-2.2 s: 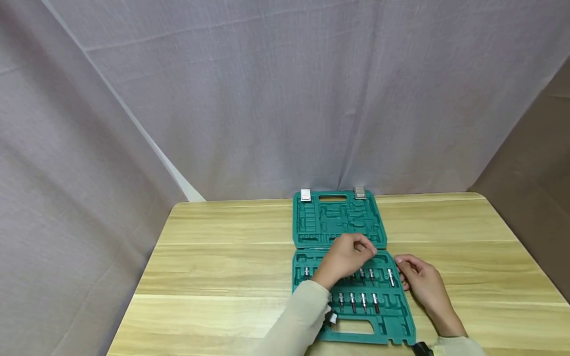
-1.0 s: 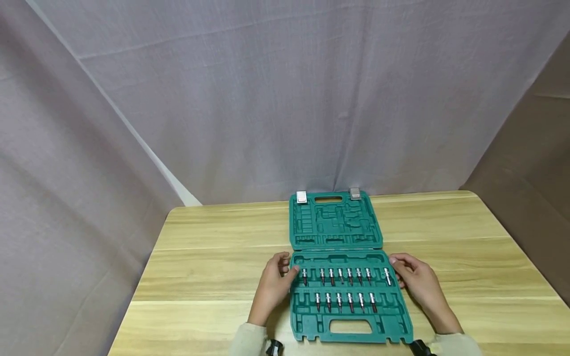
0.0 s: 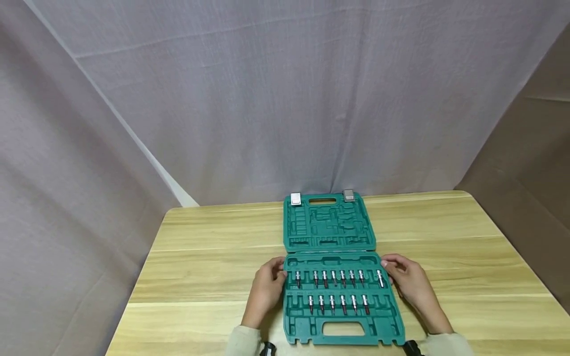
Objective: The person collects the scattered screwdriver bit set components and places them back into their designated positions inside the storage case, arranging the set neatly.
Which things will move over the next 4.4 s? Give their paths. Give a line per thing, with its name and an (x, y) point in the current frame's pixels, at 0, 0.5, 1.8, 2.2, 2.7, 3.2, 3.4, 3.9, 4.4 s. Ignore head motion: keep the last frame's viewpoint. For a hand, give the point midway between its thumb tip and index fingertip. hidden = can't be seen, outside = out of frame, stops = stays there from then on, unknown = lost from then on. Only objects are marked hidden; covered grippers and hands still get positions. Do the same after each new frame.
left hand: (296, 264) (295, 264) (296, 264) (296, 263) (296, 264) (294, 257) (294, 248) (294, 231) (294, 226)
right hand: (389, 259) (388, 259) (388, 260) (388, 260) (388, 260) (389, 255) (389, 247) (382, 227) (378, 222)

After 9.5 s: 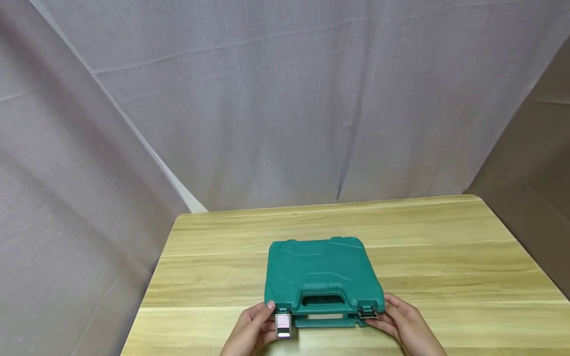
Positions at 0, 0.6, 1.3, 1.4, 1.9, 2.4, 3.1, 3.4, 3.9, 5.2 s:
green plastic tool case: (322, 277) (322, 279) (321, 280) (322, 280) (322, 280) (322, 279) (321, 273) (321, 266) (320, 256) (319, 253)
left hand: (289, 303) (291, 313) (282, 310) (283, 311) (284, 312) (285, 309) (286, 292) (286, 284) (287, 271) (295, 274)
right hand: (385, 297) (383, 312) (381, 319) (385, 316) (386, 313) (383, 308) (378, 294) (378, 286) (376, 274) (365, 275)

